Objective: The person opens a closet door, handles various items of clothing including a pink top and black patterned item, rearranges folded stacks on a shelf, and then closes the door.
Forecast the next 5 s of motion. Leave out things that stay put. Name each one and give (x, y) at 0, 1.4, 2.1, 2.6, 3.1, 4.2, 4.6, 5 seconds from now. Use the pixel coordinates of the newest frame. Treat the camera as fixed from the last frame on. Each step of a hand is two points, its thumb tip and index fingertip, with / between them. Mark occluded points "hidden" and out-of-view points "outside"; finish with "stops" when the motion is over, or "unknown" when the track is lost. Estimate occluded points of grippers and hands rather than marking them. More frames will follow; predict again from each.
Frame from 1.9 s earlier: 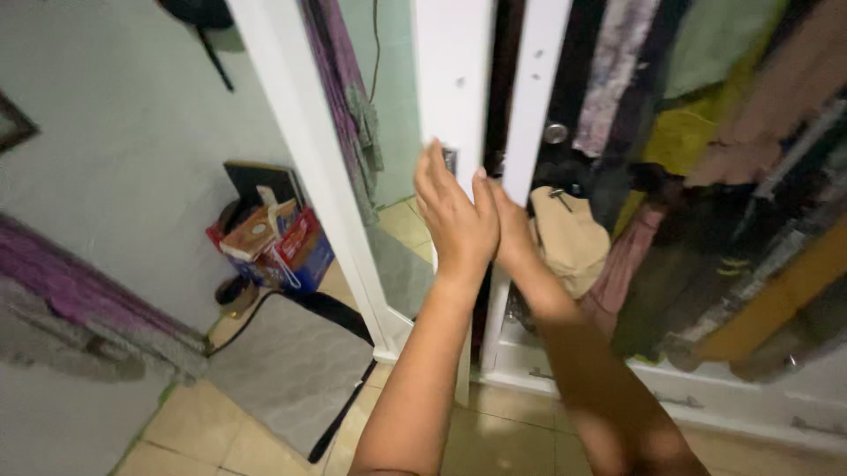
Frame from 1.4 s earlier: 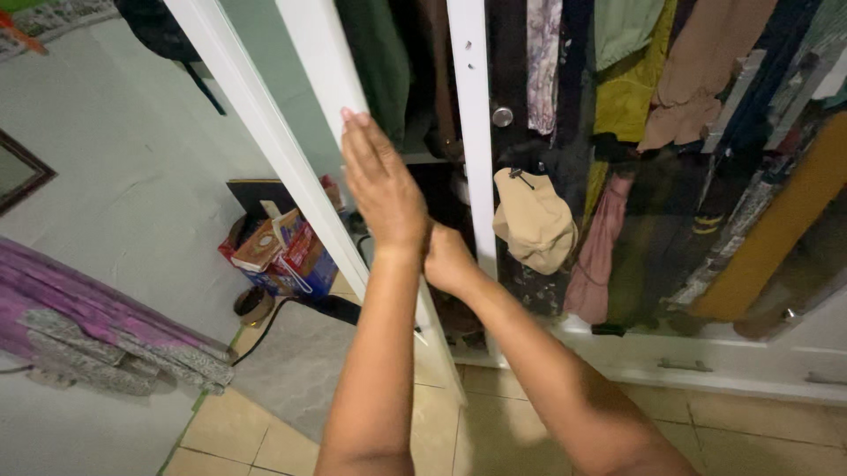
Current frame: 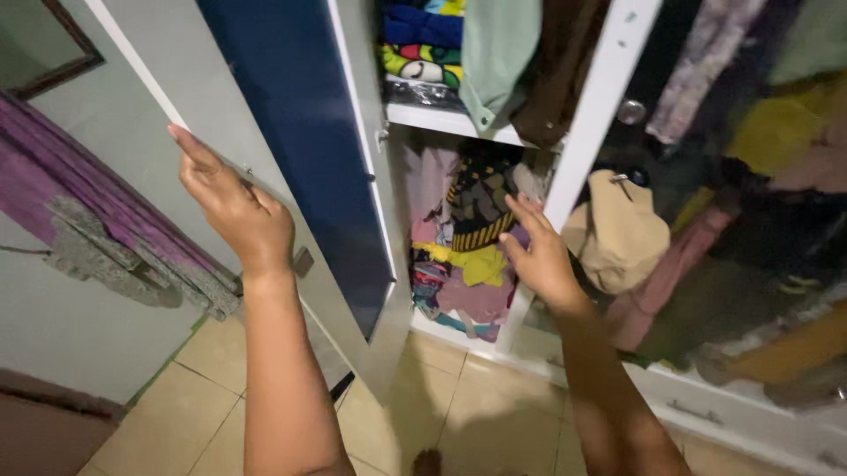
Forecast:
white closet door with mirror and blue backing: (285, 172) (209, 98) (206, 70) stops
left hand: (240, 188)/(175, 141) (318, 162)/(299, 126) (386, 150)/(382, 115) (440, 146)/(434, 108) (450, 144)/(444, 103) (454, 152)/(442, 105) stops
right hand: (503, 239)/(510, 198) (431, 172)/(440, 136) (443, 161)/(454, 125) (455, 156)/(469, 121) (470, 139)/(484, 104) (475, 146)/(489, 125) stops

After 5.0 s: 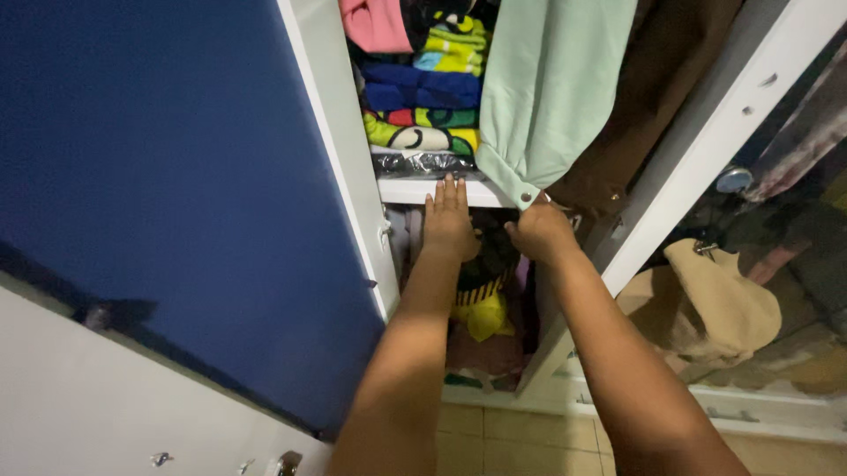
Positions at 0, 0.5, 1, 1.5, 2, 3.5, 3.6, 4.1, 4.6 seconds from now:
pink garment with black lace: (390, 24) (390, 24) (390, 24) (390, 24) (390, 24) (390, 24) outside outside outside
left hand: (477, 234)/(457, 179) (477, 235)/(454, 178) (474, 240)/(455, 181) (475, 236)/(455, 181) (460, 211)/(452, 181) (460, 211)/(450, 202) (458, 203)/(450, 200) (431, 90)/(426, 103) (436, 24)/outside
right hand: (507, 224)/(523, 196) (505, 223)/(521, 196) (506, 227)/(520, 202) (504, 232)/(514, 207) (472, 244)/(489, 241) (395, 54)/(377, 18) (404, 57)/(385, 30) (427, 64)/(412, 50) (425, 79)/(427, 82)

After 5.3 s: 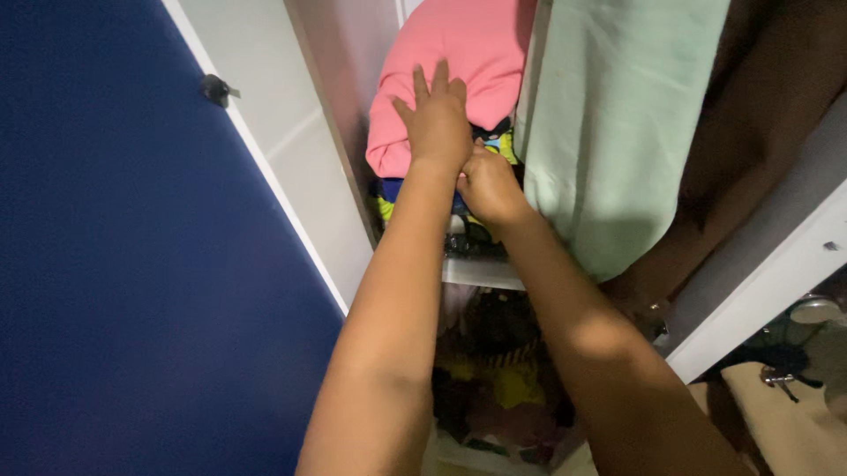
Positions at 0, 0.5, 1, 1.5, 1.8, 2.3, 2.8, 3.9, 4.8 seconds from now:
pink garment with black lace: (453, 79) (454, 84) (464, 96) (476, 116) (455, 230) (478, 262) (507, 309) (527, 309) (524, 308)
left hand: (454, 112)/(454, 88) (438, 123)/(424, 67) (452, 178)/(451, 116) (383, 185)/(411, 155) (419, 236)/(444, 193) (501, 308)/(527, 278) (503, 290)/(518, 260) (495, 226)/(498, 200) (427, 240)/(424, 200)
right hand: (461, 177)/(444, 167) (478, 134)/(462, 120) (479, 79)/(499, 55) (539, 28)/(554, 31) (470, 236)/(463, 215) (565, 348)/(526, 299) (562, 295)/(583, 246) (535, 260)/(564, 179) (588, 243)/(581, 223)

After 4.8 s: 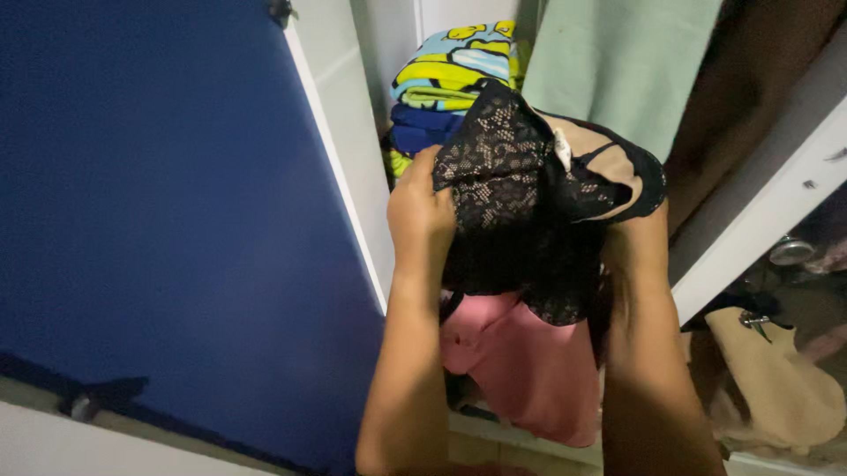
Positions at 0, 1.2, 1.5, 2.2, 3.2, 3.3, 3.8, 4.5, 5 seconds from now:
pink garment with black lace: (529, 258) (520, 262) (513, 243) (510, 243) (534, 217) (537, 225) (530, 236) (522, 225) (508, 277)
left hand: (441, 186)/(438, 147) (567, 184)/(562, 166) (496, 136)/(504, 112) (488, 152)/(493, 135) (523, 251)/(512, 227) (514, 279)/(506, 263) (503, 287)/(509, 261) (497, 276)/(506, 253) (501, 164)/(514, 140)
right hand: (594, 194)/(588, 175) (546, 224)/(530, 160) (542, 180)/(579, 116) (531, 147)/(530, 136) (614, 10)/(621, 6) outside outside (589, 17)/(596, 17) (560, 155)/(562, 156)

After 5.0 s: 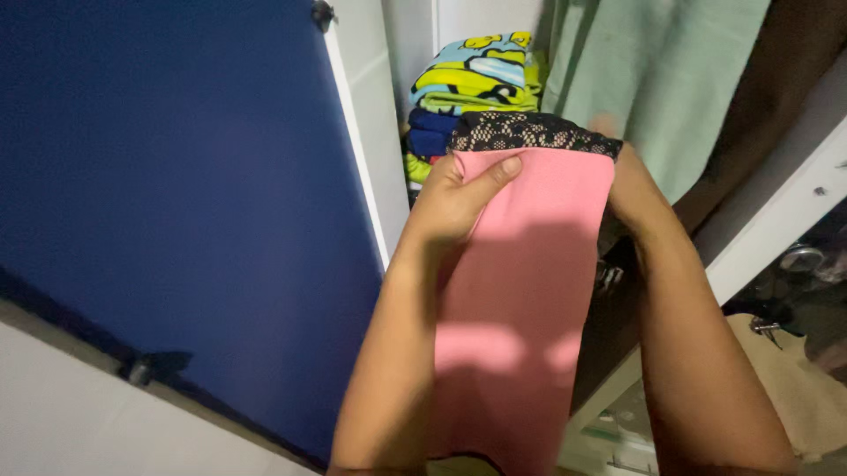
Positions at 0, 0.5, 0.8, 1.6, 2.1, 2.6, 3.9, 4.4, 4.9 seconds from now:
pink garment with black lace: (519, 278) (542, 228) (541, 215) (547, 317) (537, 283) (493, 218) (526, 175) (517, 70) (480, 50)
left hand: (519, 164)/(531, 142) (510, 153)/(466, 102) (484, 187)/(500, 154) (475, 222)/(502, 216) (495, 168)/(500, 157) (519, 214)/(516, 219) (510, 131)/(493, 170) (493, 7)/outside (473, 20)/(458, 21)
right hand: (572, 158)/(573, 159) (570, 141)/(565, 125) (573, 101)/(569, 79) (549, 193)/(520, 162) (535, 219)/(528, 150) (504, 241)/(509, 151) (570, 131)/(571, 104) outside (510, 42)/(509, 24)

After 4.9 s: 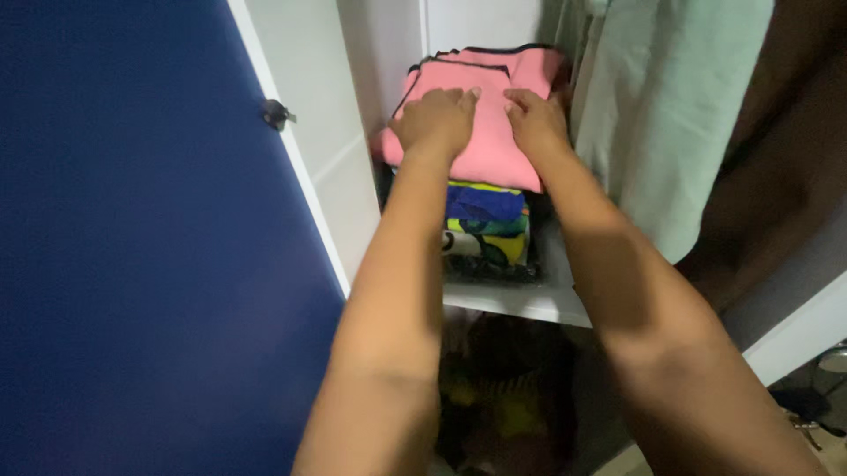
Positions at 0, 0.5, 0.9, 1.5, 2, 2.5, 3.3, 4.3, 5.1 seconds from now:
pink garment with black lace: (479, 116) (485, 100) (470, 88) (475, 112) (482, 106) (481, 105) (473, 109) (477, 106) (483, 109)
left hand: (471, 92)/(457, 91) (445, 78)/(439, 72) (450, 165)/(439, 142) (462, 186)/(450, 161) (467, 209)/(464, 191) (467, 220)/(465, 198) (466, 219)/(467, 196) (478, 280)/(465, 238) (473, 265)/(474, 252)
right hand: (509, 108)/(509, 92) (476, 167)/(471, 98) (471, 132)/(460, 109) (480, 184)/(472, 133) (485, 191)/(448, 145) (497, 162)/(457, 130) (494, 175)/(459, 147) (510, 199)/(470, 129) (510, 199)/(485, 127)

